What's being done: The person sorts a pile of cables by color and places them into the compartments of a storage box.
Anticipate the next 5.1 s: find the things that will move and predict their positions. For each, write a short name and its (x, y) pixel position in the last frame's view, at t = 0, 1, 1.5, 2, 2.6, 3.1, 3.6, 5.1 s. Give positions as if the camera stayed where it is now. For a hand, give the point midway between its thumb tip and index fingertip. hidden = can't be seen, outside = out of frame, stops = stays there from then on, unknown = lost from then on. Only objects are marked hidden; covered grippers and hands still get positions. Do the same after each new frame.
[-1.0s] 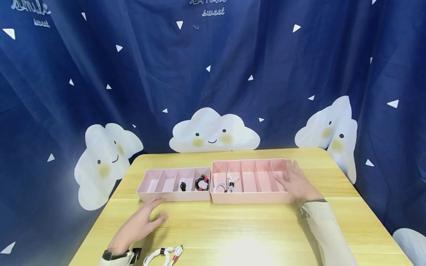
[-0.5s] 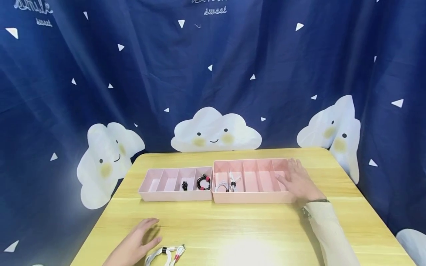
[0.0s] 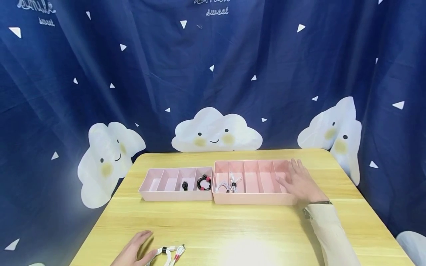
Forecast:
coiled white cable with black tie: (160, 257) (160, 257) (159, 256) (163, 252) (167, 248) (172, 235) (180, 222) (199, 197)

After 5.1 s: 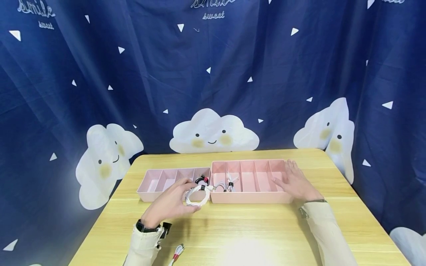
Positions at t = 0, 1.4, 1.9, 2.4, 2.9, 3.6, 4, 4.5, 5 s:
coiled white cable with black tie: (198, 196) (214, 181) (219, 176) (226, 174) (233, 172) (238, 172) (241, 174) (243, 175) (245, 175)
left hand: (197, 198) (214, 186) (223, 177) (228, 176) (234, 176) (239, 174) (242, 176) (242, 178) (243, 181)

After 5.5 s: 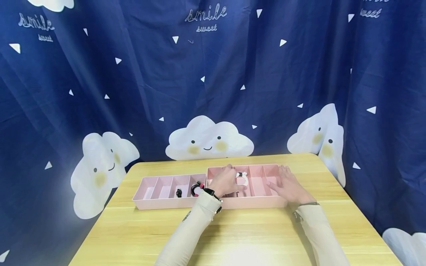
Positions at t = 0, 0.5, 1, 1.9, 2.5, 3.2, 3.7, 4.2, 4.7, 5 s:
coiled white cable with black tie: (242, 180) (242, 182) (242, 183) (245, 190) stops
left hand: (238, 188) (240, 188) (240, 188) (241, 187) (238, 181) (226, 178) (214, 183) (201, 186) (184, 196) (177, 205)

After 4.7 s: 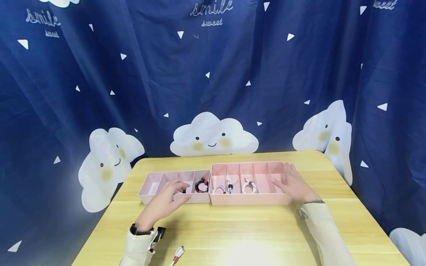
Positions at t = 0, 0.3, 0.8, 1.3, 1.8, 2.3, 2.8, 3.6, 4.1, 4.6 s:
folded white cable with red tie: (176, 258) (176, 258) (176, 258) (176, 258) (176, 258) (176, 258) (177, 257) (180, 254) (180, 250) (181, 249)
left hand: (189, 192) (182, 201) (174, 221) (173, 243) (172, 254) (175, 255) (178, 254) (178, 255) (179, 259) (182, 253)

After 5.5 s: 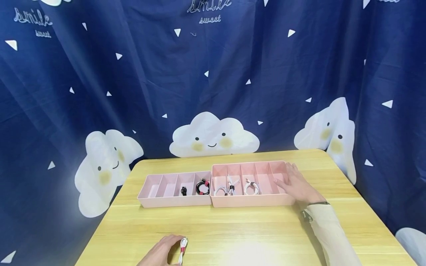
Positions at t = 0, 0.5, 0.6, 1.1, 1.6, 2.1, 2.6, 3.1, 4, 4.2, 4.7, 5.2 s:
folded white cable with red tie: (182, 250) (183, 248) (183, 248) (185, 246) (188, 241) (193, 234) (197, 228) (202, 222) (211, 205) (213, 203) (218, 197) (226, 188)
left hand: (185, 255) (184, 251) (184, 251) (185, 248) (189, 244) (193, 238) (197, 231) (202, 225) (210, 209) (211, 205) (216, 200) (224, 190)

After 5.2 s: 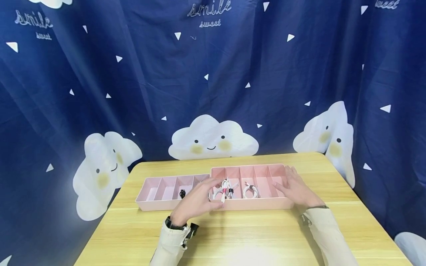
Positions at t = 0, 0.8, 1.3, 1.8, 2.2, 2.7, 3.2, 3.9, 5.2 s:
folded white cable with red tie: (225, 191) (234, 180) (243, 176) (248, 175) (252, 175) (254, 176) (258, 176) (261, 178) hidden
left hand: (223, 193) (235, 182) (244, 179) (248, 179) (252, 179) (255, 179) (259, 181) (262, 181) (263, 186)

